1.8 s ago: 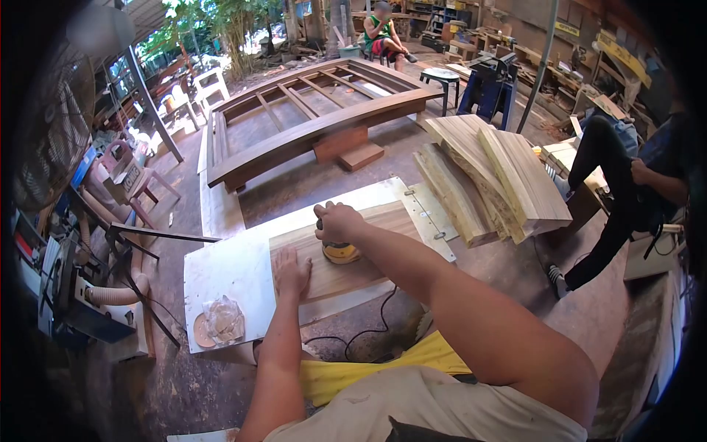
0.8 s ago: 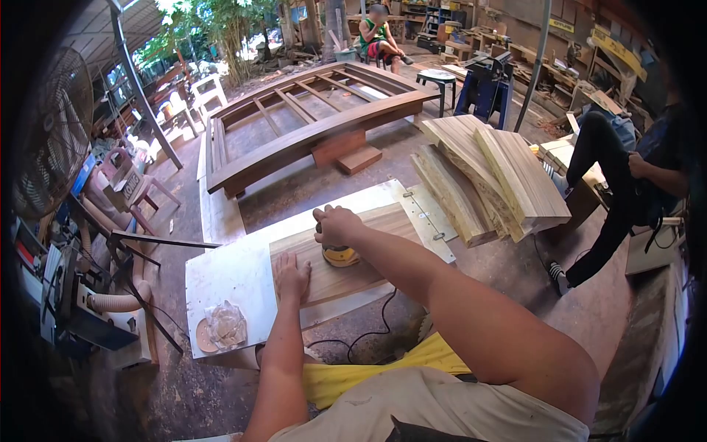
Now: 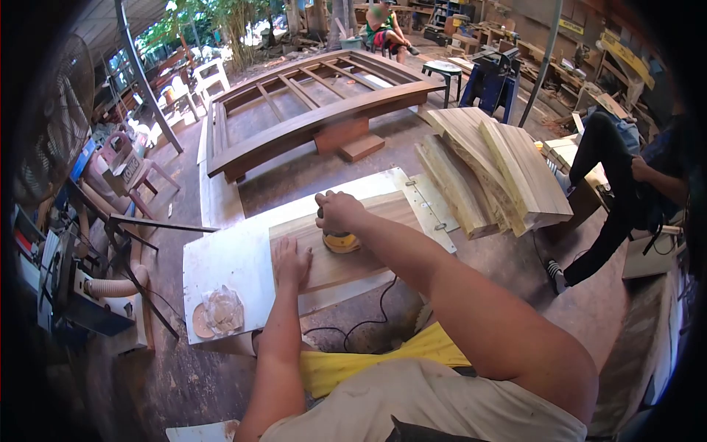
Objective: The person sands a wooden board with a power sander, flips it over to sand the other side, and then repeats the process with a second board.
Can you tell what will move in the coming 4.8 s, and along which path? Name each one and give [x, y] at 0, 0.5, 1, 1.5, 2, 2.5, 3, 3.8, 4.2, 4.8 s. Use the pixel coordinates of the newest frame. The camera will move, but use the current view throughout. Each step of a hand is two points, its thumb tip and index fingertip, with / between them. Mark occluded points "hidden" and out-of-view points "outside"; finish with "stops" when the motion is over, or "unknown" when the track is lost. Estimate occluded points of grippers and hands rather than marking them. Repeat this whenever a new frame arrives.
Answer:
yellow and black power sander: [340, 234] [322, 234] [295, 220] [273, 220] [276, 218] [296, 213] [326, 209] [386, 194] [399, 190] [383, 194]
left hand: [309, 250]/[292, 238] [335, 242]/[313, 223] [313, 219]/[287, 205] [293, 218]/[263, 205] [298, 219]/[267, 207] [315, 215]/[288, 201] [337, 219]/[315, 200] [293, 248]/[269, 240] stops
right hand: [321, 222]/[321, 204] [300, 224]/[302, 204] [275, 214]/[276, 195] [255, 217]/[254, 197] [259, 216]/[260, 196] [280, 208]/[281, 192] [311, 195]/[313, 183] [371, 178]/[373, 162] [385, 176]/[388, 161] [368, 178]/[369, 168]

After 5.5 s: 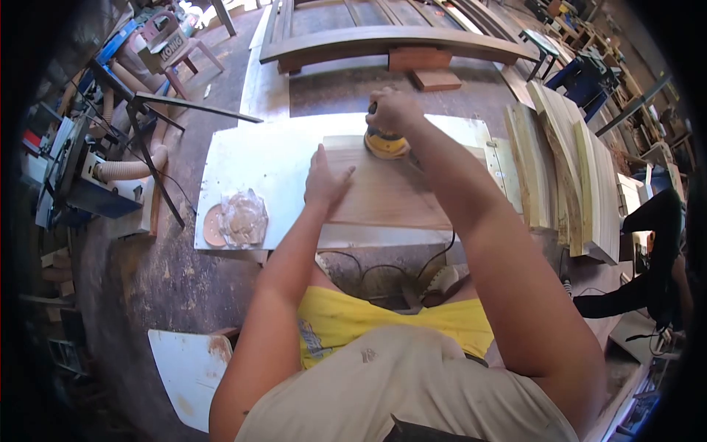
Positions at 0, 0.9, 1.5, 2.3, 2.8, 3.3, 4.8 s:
yellow and black power sander: [388, 139] [333, 143] [334, 163] [355, 163] [358, 158] [360, 153] [348, 156]
left hand: [349, 169]/[317, 145] [349, 165]/[312, 140] [353, 171]/[325, 144] [368, 168]/[345, 145] [379, 172]/[356, 146] [378, 166]/[350, 139] [371, 174]/[363, 149]
right hand: [371, 116]/[374, 102] [313, 129]/[315, 110] [316, 155]/[312, 136] [341, 159]/[336, 127] [350, 156]/[343, 128] [345, 144]/[344, 116] [333, 135]/[332, 116]

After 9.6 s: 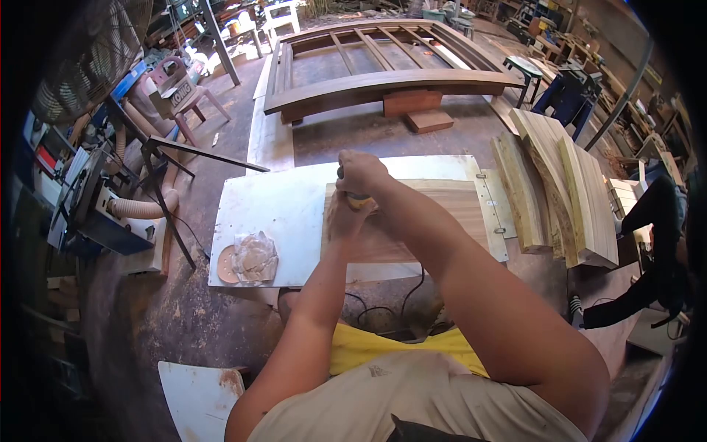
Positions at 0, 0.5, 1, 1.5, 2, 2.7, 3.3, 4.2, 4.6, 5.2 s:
yellow and black power sander: [359, 197] [352, 191] [342, 177] [333, 178] [343, 178] [381, 178] [431, 182] [467, 183] [473, 184] [435, 181]
left hand: [375, 203]/[348, 185] [373, 195]/[348, 173] [358, 180]/[338, 164] [355, 181]/[324, 162] [364, 187]/[331, 165] [399, 187]/[373, 161] [368, 221]/[355, 198] [353, 229]/[335, 208] [353, 228]/[335, 208] [350, 225]/[327, 204]
right hand: [339, 186]/[344, 164] [335, 184]/[340, 160] [322, 172]/[326, 149] [317, 174]/[319, 149] [328, 171]/[330, 149] [367, 169]/[370, 150] [419, 162]/[423, 148] [460, 162]/[464, 150] [465, 164]/[471, 150] [422, 161]/[425, 145]

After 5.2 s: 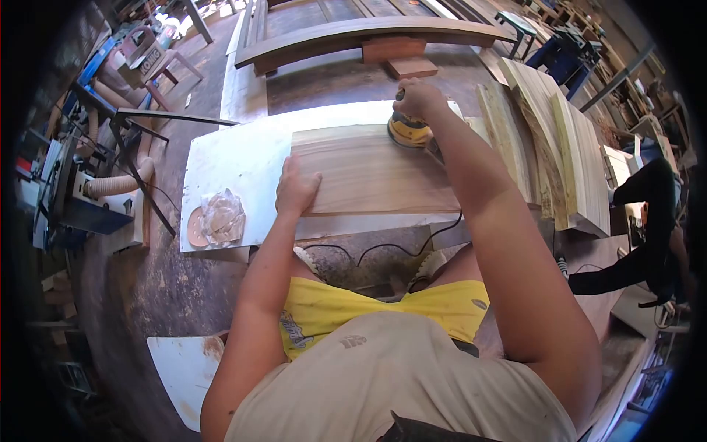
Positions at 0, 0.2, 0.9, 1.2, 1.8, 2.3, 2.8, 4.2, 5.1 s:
yellow and black power sander: [411, 126] [381, 125] [296, 138] [295, 153] [298, 178] [301, 198] [292, 208] [296, 201] [294, 210]
left hand: [318, 176]/[293, 153] [318, 176]/[293, 154] [313, 171]/[281, 153] [316, 171]/[277, 152] [317, 176]/[285, 157] [319, 196]/[285, 173] [307, 203]/[277, 185] [312, 199]/[280, 181] [307, 207]/[277, 188]
right hand: [397, 105]/[400, 87] [364, 106]/[369, 90] [277, 126]/[280, 107] [273, 145]/[272, 128] [281, 177]/[277, 152] [284, 197]/[278, 174] [275, 209]/[263, 183] [275, 203]/[267, 174] [273, 214]/[266, 185]

